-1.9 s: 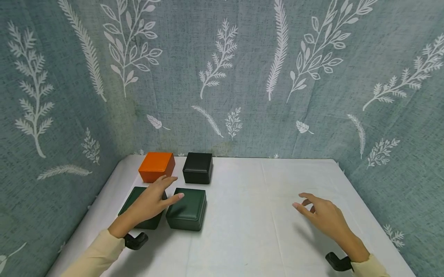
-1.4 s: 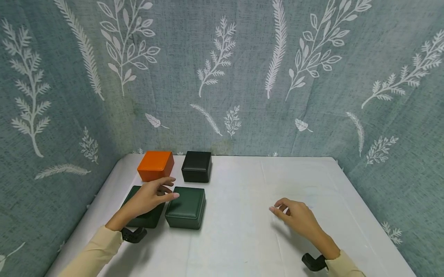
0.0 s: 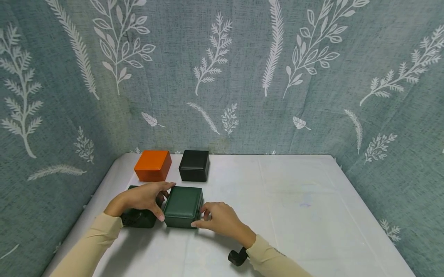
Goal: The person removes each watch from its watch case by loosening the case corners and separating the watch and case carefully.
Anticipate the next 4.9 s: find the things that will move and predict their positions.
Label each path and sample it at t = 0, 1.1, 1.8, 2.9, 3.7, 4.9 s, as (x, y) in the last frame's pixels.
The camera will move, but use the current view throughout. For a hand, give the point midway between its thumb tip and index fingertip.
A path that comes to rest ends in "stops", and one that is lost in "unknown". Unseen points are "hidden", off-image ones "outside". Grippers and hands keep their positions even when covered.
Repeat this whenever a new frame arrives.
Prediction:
green watch box: (183, 206) (184, 208) (203, 206) (245, 206) (258, 212) (257, 212)
left hand: (166, 200) (167, 202) (187, 199) (228, 202) (241, 206) (238, 210)
right hand: (191, 218) (191, 221) (209, 218) (250, 216) (262, 222) (263, 209)

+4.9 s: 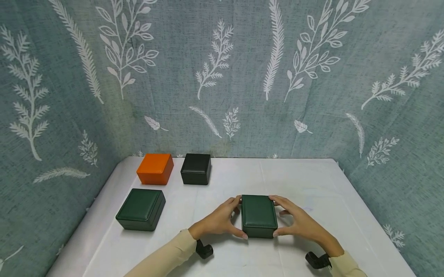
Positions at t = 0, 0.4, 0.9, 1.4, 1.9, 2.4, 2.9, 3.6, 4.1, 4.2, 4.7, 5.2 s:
right hand: (265, 212) (263, 212) (263, 210) (263, 205) (263, 202) (263, 198) (264, 193) (265, 191) (266, 189) (266, 188) (265, 188) (269, 192)

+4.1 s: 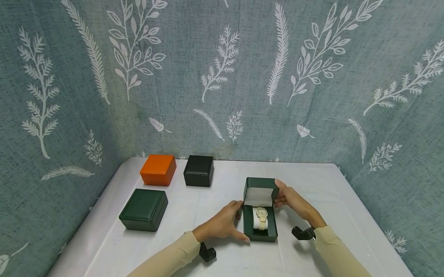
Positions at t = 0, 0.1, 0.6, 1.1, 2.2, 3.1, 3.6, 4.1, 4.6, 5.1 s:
left hand: (241, 217) (241, 218) (241, 218) (241, 217) (242, 218) (241, 218) (243, 213) (250, 212) (251, 217) (251, 219)
right hand: (269, 191) (268, 191) (268, 190) (271, 195) (267, 215) stops

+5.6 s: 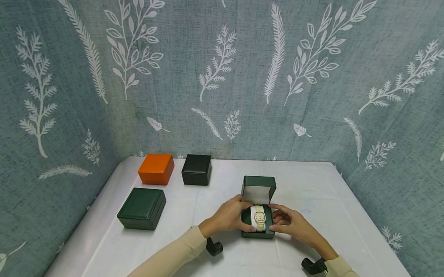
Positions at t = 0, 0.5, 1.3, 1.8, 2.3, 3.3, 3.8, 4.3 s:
cream wristwatch: (260, 218) (261, 217) (261, 213) (261, 212) (264, 212) stops
right hand: (263, 215) (263, 215) (263, 215) (265, 209) (259, 211) (253, 211) stops

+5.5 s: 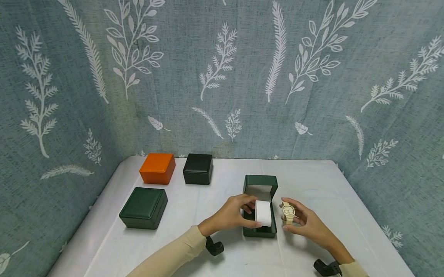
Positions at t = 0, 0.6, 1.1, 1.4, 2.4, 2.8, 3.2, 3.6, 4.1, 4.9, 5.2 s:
cream wristwatch: (289, 212) (301, 211) (308, 214) (312, 214) (319, 215) (315, 215) (317, 216) stops
right hand: (277, 210) (289, 212) (298, 214) (302, 214) (313, 215) (312, 216) (313, 213) (314, 211) (303, 208) (280, 212) (273, 212)

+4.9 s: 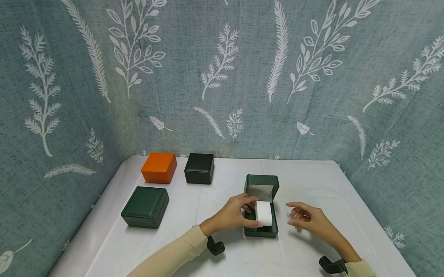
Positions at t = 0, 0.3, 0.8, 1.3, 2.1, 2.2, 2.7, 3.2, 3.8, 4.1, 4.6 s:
left hand: (255, 211) (255, 211) (255, 211) (256, 212) (253, 213) (253, 213) (253, 215) (254, 216) (253, 214) (245, 211) (240, 212)
right hand: (281, 212) (275, 212) (269, 216) (267, 217) (266, 216) (267, 217) (267, 217) (267, 216) (267, 215) (268, 214) (269, 220)

